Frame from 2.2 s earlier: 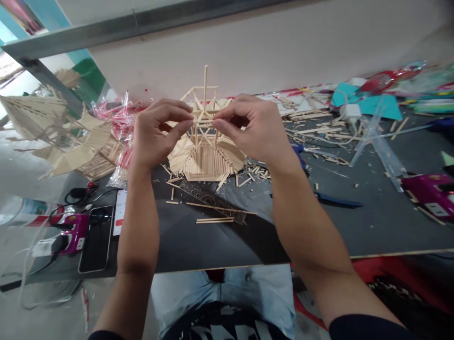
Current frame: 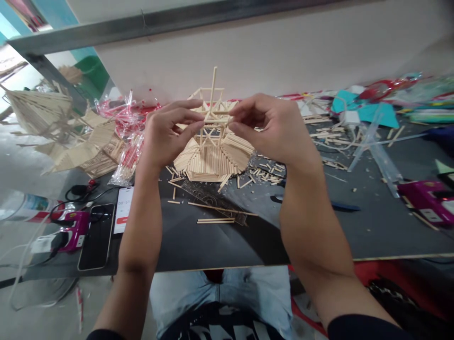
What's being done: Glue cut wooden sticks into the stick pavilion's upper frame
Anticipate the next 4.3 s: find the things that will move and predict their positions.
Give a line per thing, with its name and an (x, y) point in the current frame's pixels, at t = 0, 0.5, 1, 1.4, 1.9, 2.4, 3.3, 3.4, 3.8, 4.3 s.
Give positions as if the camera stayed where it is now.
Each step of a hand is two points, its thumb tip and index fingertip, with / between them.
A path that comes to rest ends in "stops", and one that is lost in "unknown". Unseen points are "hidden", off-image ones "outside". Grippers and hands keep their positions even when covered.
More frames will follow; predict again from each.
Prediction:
wooden stick pavilion with open upper frame: (211, 149) (211, 149) (207, 139) (210, 131) (214, 126) (212, 123) (208, 130) (207, 131) (206, 138) (208, 140)
left hand: (201, 125)/(204, 121) (155, 107)/(147, 114) (166, 122)/(164, 125) (167, 121)/(163, 126) (167, 123)/(161, 127) (168, 121)/(166, 125) (165, 111)/(164, 117) (165, 114)/(163, 121) (161, 112)/(162, 124) (146, 113)/(148, 119)
right hand: (229, 128)/(230, 121) (253, 128)/(260, 130) (233, 138)/(241, 135) (244, 131)/(251, 115) (246, 126)/(256, 106) (242, 120)/(250, 104) (242, 121)/(249, 113) (240, 124)/(247, 116) (236, 127)/(243, 125) (260, 111)/(261, 111)

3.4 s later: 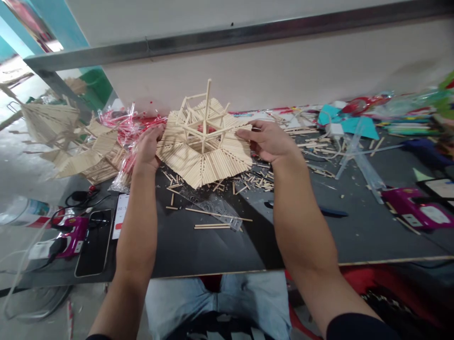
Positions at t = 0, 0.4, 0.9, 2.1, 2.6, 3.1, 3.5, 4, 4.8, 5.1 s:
left hand: (166, 125)/(164, 132) (162, 123)/(163, 134) (148, 124)/(151, 130) (179, 140)/(170, 156) (172, 133)/(169, 136) unknown
right hand: (234, 135)/(241, 128) (231, 137)/(238, 136) (253, 123)/(254, 124) (235, 129)/(235, 130) (235, 133)/(232, 131) (232, 138)/(227, 131) (222, 140)/(222, 142) (230, 156)/(234, 168) (234, 132)/(238, 130) (234, 131)/(237, 134)

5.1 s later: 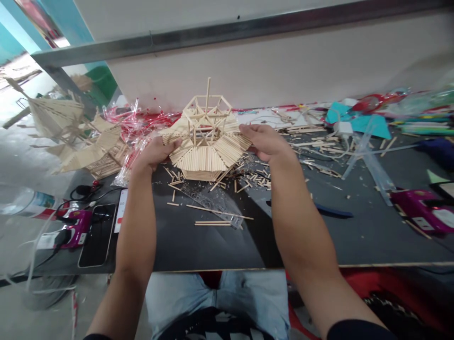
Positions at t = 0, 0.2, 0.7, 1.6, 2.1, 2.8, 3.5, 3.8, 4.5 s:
wooden stick pavilion with open upper frame: (206, 141) (207, 134) (208, 121) (206, 128) (210, 128) stops
left hand: (178, 141)/(170, 141) (184, 142)/(179, 133) (182, 136)/(175, 116) (182, 141)/(177, 125) stops
right hand: (237, 127)/(239, 131) (233, 134)/(244, 124) (237, 136)/(247, 115) (248, 138)/(253, 138) (211, 157)/(214, 156) (213, 158)/(213, 161) (215, 156)/(216, 158) (214, 158)/(212, 161) (212, 160)/(222, 157)

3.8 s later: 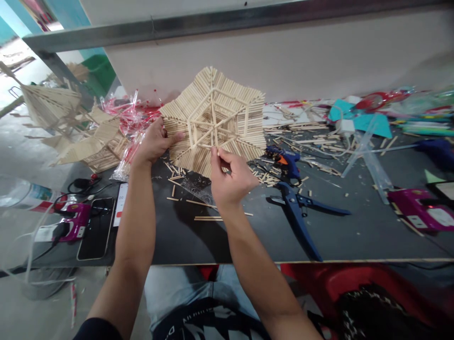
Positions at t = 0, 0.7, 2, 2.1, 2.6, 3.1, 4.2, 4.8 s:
blue hot glue gun: (287, 161) (287, 161) (313, 145) (333, 132) (288, 144) (265, 147) (256, 148) (258, 148)
right hand: (215, 152)/(214, 156) (213, 155)/(224, 152) (299, 163)/(306, 154) (303, 156)/(319, 145) (264, 154)/(286, 150) (248, 161)/(259, 157) (243, 164)/(252, 158) (243, 164)/(252, 158)

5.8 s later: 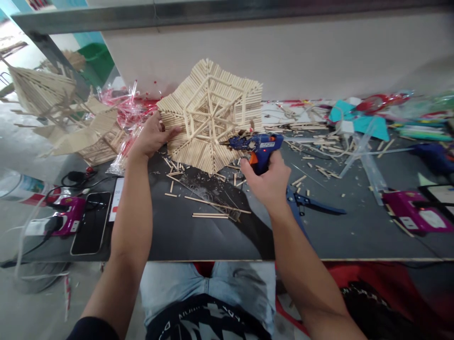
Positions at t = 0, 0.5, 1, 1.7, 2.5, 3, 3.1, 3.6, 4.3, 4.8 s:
blue hot glue gun: (260, 145) (305, 140) (291, 158) (291, 164) stops
right hand: (244, 161)/(257, 160) (278, 151)/(291, 153) (281, 162)/(292, 163) (222, 147)/(228, 148) (216, 149)/(226, 145) (214, 149)/(222, 147) (214, 150)/(221, 147) (216, 150)/(220, 149) stops

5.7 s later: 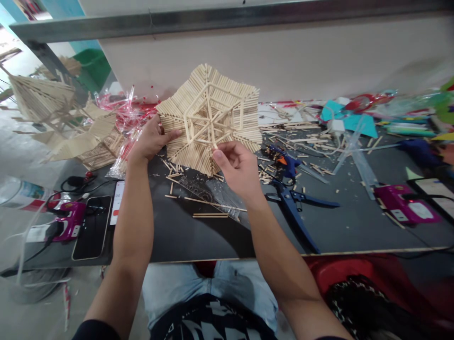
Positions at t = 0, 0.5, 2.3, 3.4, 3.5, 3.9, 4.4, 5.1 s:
wooden stick pavilion with open upper frame: (210, 119) (207, 120) (201, 128) stops
left hand: (183, 133)/(177, 116) (182, 133)/(177, 114) (179, 132)/(172, 135) (181, 186)/(179, 190) (173, 183)/(175, 186) (165, 180)/(173, 177) (160, 174)/(162, 160) (180, 182)/(177, 188)
right hand: (213, 154)/(216, 153) (219, 159)/(224, 146) (230, 137)/(230, 135) (268, 146)/(265, 154) (262, 148)/(262, 152) (249, 155)/(253, 151) (228, 168)/(229, 164) (205, 200)/(205, 189)

